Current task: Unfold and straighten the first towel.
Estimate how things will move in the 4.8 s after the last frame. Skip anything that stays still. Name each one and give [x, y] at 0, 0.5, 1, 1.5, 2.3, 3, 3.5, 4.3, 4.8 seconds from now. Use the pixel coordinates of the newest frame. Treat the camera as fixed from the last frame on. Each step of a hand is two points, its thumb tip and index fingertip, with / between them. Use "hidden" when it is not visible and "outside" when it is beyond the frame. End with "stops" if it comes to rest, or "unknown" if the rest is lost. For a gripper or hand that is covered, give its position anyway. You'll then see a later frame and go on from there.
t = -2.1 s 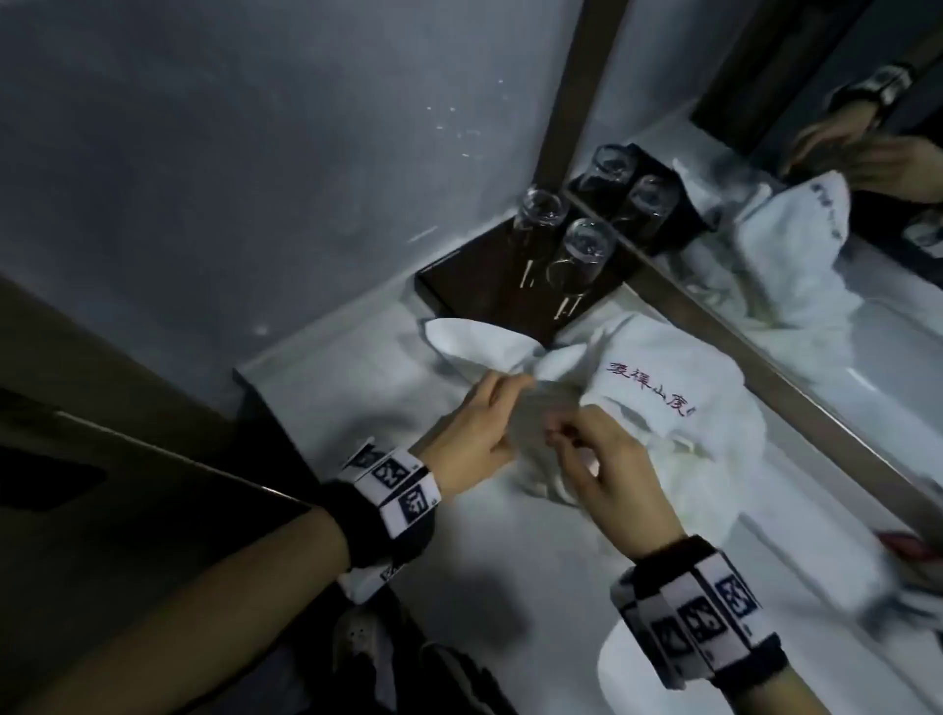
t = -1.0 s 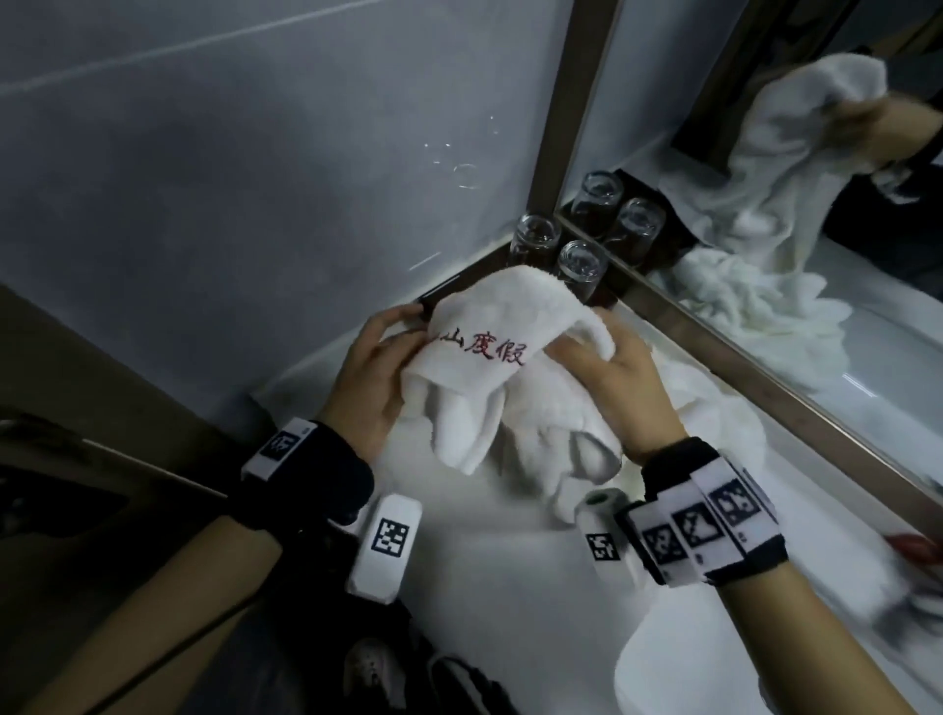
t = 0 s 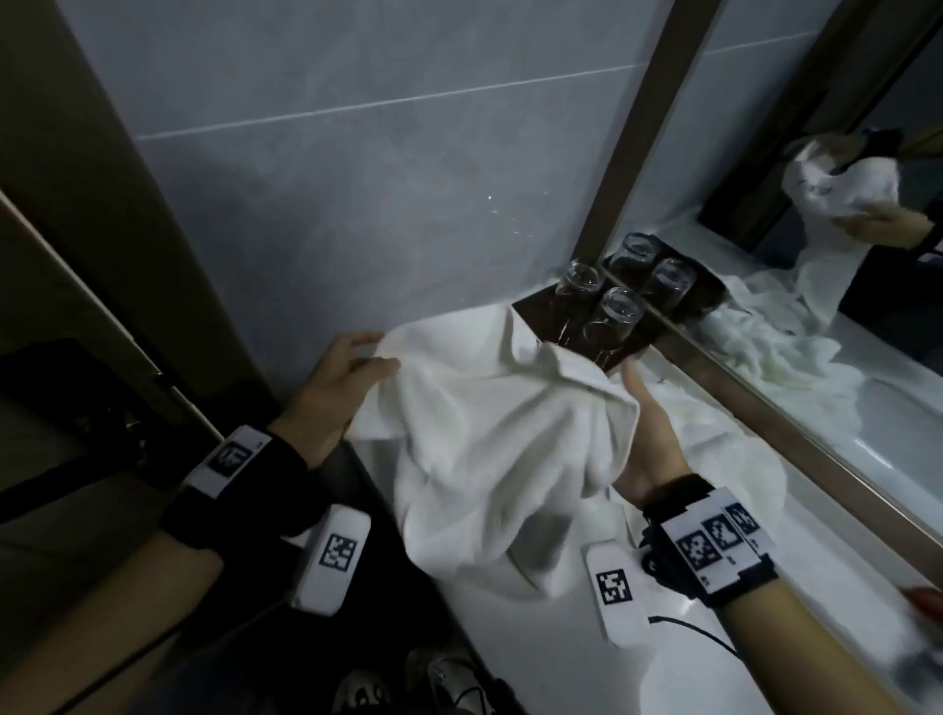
white towel with red lettering: [494, 442] [501, 442] [519, 412] [524, 416] [520, 426] [505, 428] [510, 426] [500, 433] [486, 444]
left hand: [391, 353]/[385, 333] [449, 514]/[413, 478] [458, 433]/[457, 402] [455, 451]/[456, 437] [478, 463]/[468, 412] [438, 428]/[414, 396] [531, 503]/[522, 477] [452, 447]/[483, 436] [450, 450]/[410, 438]
right hand: [612, 365]/[557, 373] [533, 489]/[562, 491] [569, 433]/[567, 434] [550, 470]/[580, 466] [607, 422]/[588, 443] [606, 488]/[609, 451] [615, 399]/[598, 387] [541, 415]/[538, 433] [512, 409]/[522, 404]

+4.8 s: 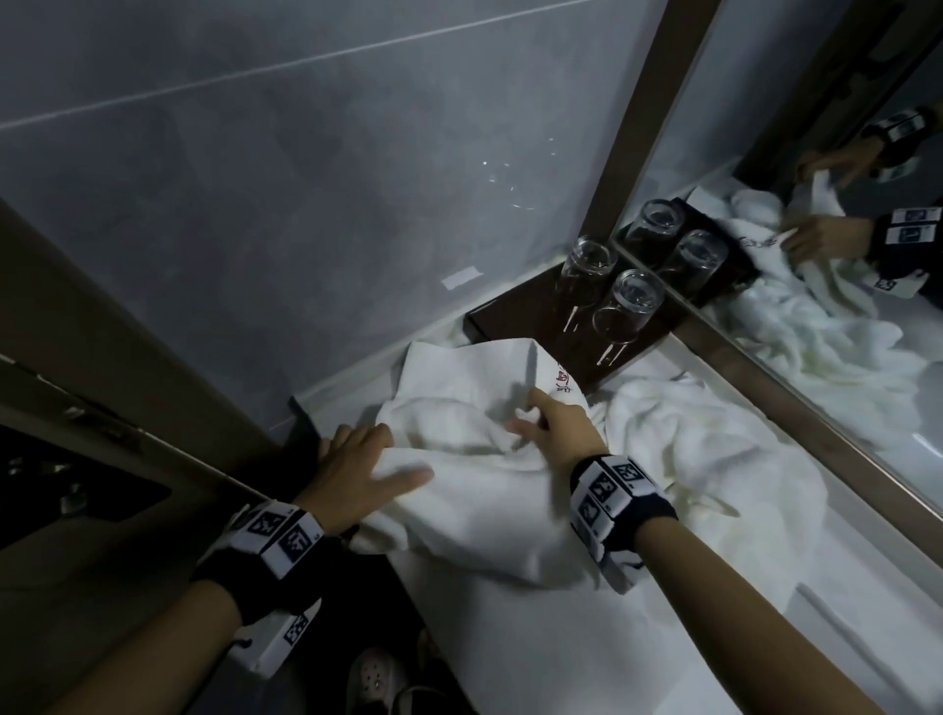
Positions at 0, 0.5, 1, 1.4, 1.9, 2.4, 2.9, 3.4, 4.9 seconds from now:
white towel with red lettering: [474, 464] [485, 513] [470, 527] [472, 533] [524, 520] [547, 535] [548, 534] [550, 537] [468, 571]
left hand: [430, 477]/[388, 459] [511, 445]/[546, 433] [480, 416]/[463, 441] [478, 435]/[493, 446] [429, 491]/[420, 505] [450, 559]/[459, 559] [497, 672]/[489, 598] [441, 525]/[451, 514] [430, 484]/[454, 462]
right hand: [505, 422]/[517, 413] [489, 507]/[508, 456] [496, 506]/[484, 506] [501, 452]/[513, 446] [658, 393]/[664, 395] [696, 388]/[694, 384] [577, 460]/[605, 487] [673, 441]/[678, 431] [451, 457]/[466, 461]

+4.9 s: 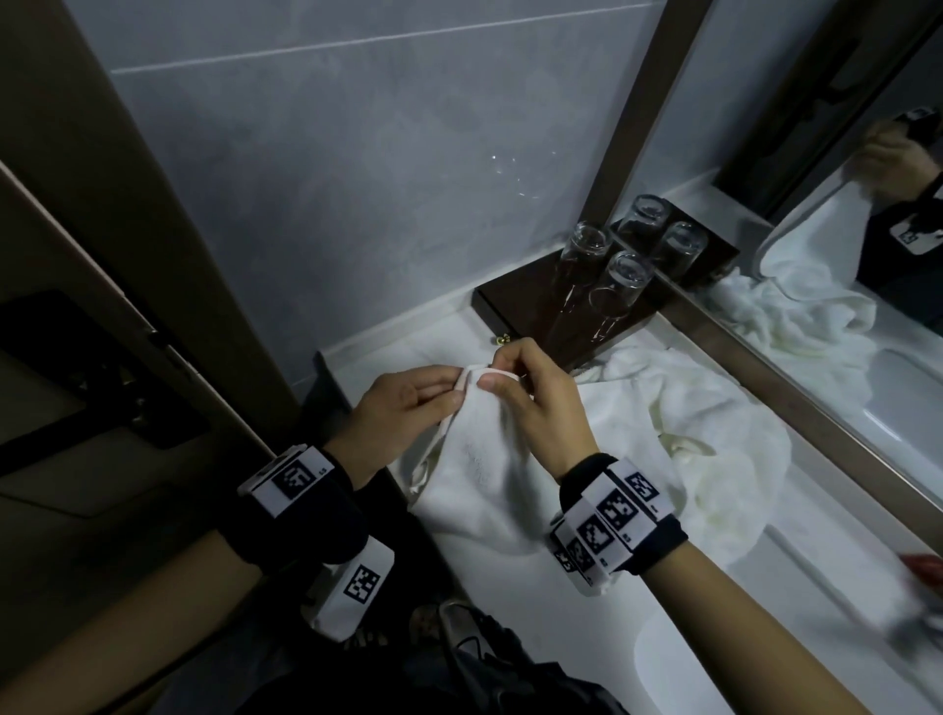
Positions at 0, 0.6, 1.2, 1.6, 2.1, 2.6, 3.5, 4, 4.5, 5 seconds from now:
white towel with red lettering: [494, 464] [482, 450] [474, 445] [481, 341] [488, 376] [484, 451] [516, 443] [506, 452] [511, 446] [519, 440]
left hand: [462, 395]/[484, 374] [390, 345]/[395, 333] [386, 399]/[355, 356] [402, 267]/[400, 280] [434, 452]/[445, 436] [436, 552]/[444, 523] [439, 485]/[468, 413] [440, 479]/[467, 410] [441, 481]/[469, 411] [452, 432]/[439, 382]
right hand: [480, 373]/[493, 375] [547, 451]/[558, 418] [601, 383]/[606, 376] [603, 290]/[598, 278] [616, 382]/[603, 379] [580, 489]/[587, 516] [594, 348]/[599, 343] [568, 389]/[573, 410] [598, 338]/[592, 347] [623, 334]/[639, 342]

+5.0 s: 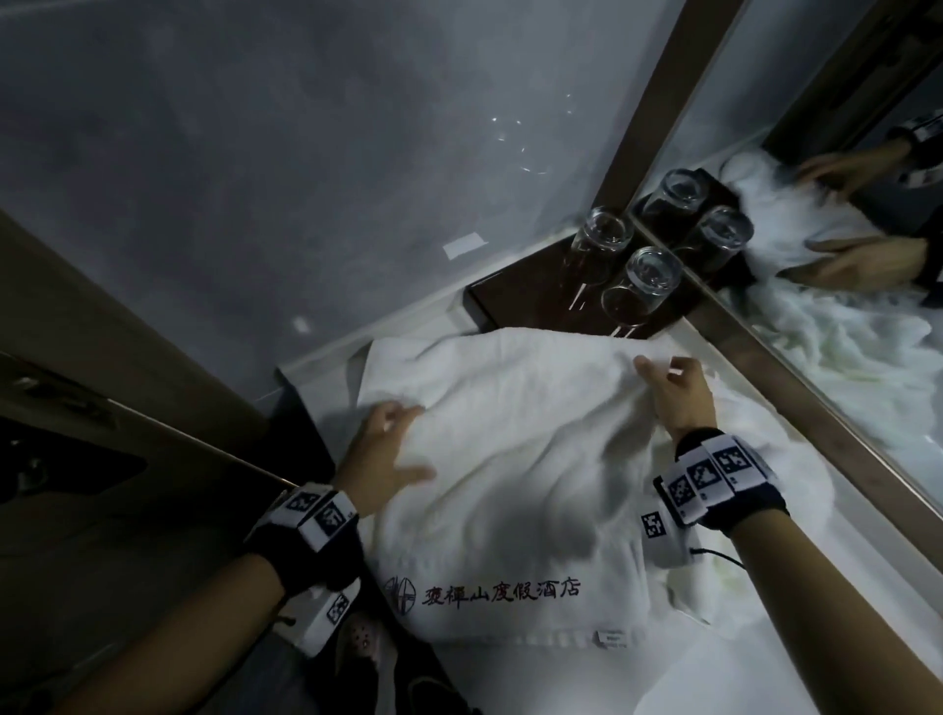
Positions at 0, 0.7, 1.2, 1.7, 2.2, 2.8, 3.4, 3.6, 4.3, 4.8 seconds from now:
white towel with red lettering: [508, 479] [506, 469] [503, 470] [504, 480] [496, 481] [504, 491] [515, 491] [512, 498] [504, 518] [501, 515]
left hand: [430, 469]/[418, 406] [373, 376]/[375, 342] [457, 568]/[483, 496] [446, 638]/[487, 581] [447, 671]/[460, 639] [479, 667]/[480, 624] [383, 594]/[412, 553] [336, 586]/[375, 542] [335, 541]/[351, 547] [333, 585]/[324, 538]
right hand: [639, 355]/[659, 362] [642, 363]/[654, 374] [590, 476]/[631, 506] [634, 567]/[657, 577] [587, 594]/[605, 591] [632, 598]/[622, 605] [681, 593]/[670, 581] [649, 625]/[645, 624] [608, 625]/[619, 632] [616, 635]/[632, 635]

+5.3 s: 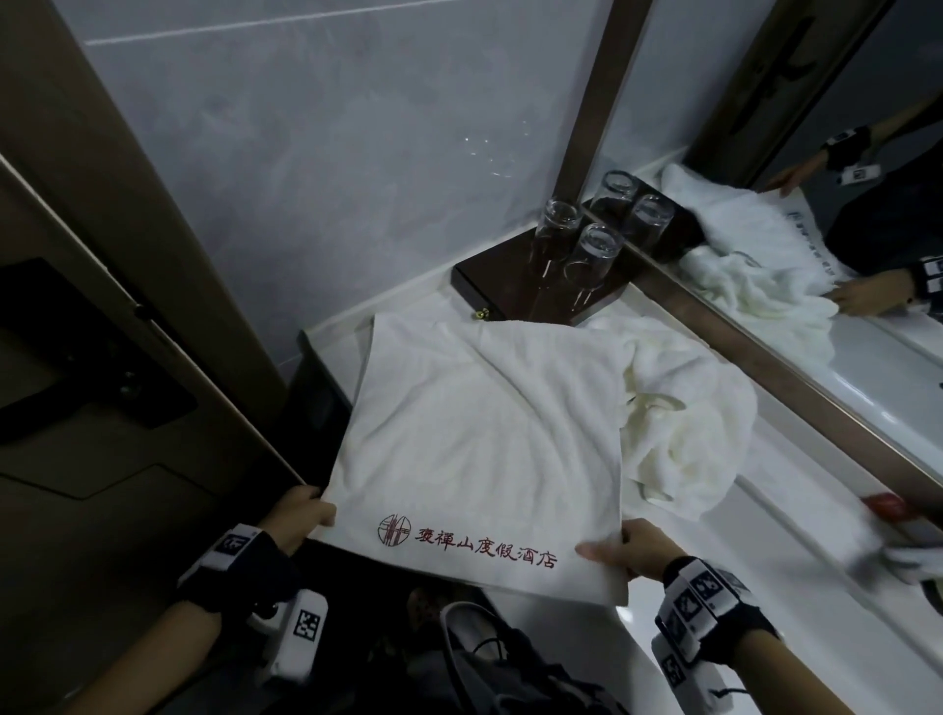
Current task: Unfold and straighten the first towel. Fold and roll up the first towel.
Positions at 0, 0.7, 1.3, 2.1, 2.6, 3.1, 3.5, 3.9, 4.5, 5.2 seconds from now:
white towel with red lettering: [479, 454] [474, 461] [497, 451] [494, 468] [469, 335] [461, 398] [474, 433] [478, 439] [486, 425] [488, 422]
left hand: [324, 525]/[335, 509] [338, 523]/[328, 503] [426, 365]/[441, 341] [444, 380]/[455, 366] [425, 278]/[422, 277] [423, 475]/[440, 450] [450, 468]/[439, 472] [459, 492]/[474, 426] [464, 488]/[468, 423] [467, 476]/[465, 410]
right hand: [574, 547]/[587, 545] [594, 453]/[604, 456] [539, 372]/[557, 304] [521, 436]/[520, 394] [528, 285]/[533, 278] [530, 448]/[507, 434] [529, 451]/[533, 474] [552, 416]/[586, 427] [601, 362]/[612, 363] [566, 463]/[565, 440]

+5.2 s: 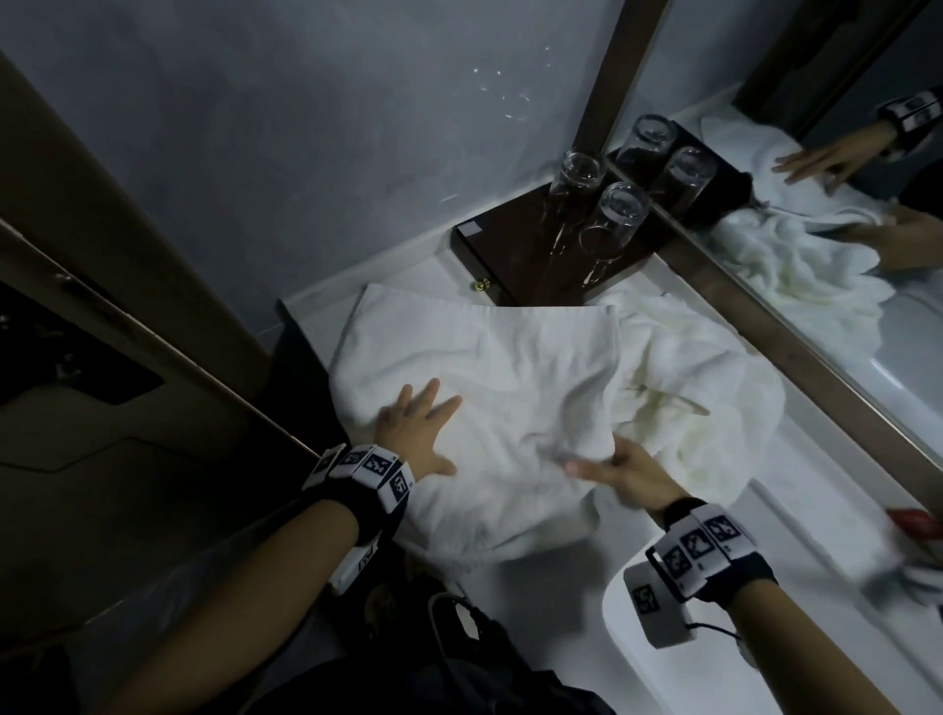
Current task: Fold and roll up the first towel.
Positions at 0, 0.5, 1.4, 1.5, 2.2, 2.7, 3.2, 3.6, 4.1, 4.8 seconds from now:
white towel with red lettering: [479, 413] [484, 430] [473, 427] [471, 433] [457, 474] [465, 426] [474, 406] [470, 406] [469, 407] [476, 456]
left hand: [454, 468]/[457, 395] [452, 508]/[477, 459] [381, 553]/[415, 515] [378, 546]/[402, 513] [290, 538]/[276, 548] [328, 368]/[323, 368] [349, 331]/[349, 325] [445, 459]/[459, 408] [432, 470]/[462, 411] [313, 369]/[313, 363]
right hand: [560, 470]/[563, 438] [585, 498]/[602, 471] [541, 531]/[539, 533] [545, 527]/[549, 517] [596, 575]/[594, 576] [603, 398]/[610, 417] [595, 363]/[617, 359] [502, 469]/[502, 413] [523, 467]/[517, 417] [610, 454]/[611, 457]

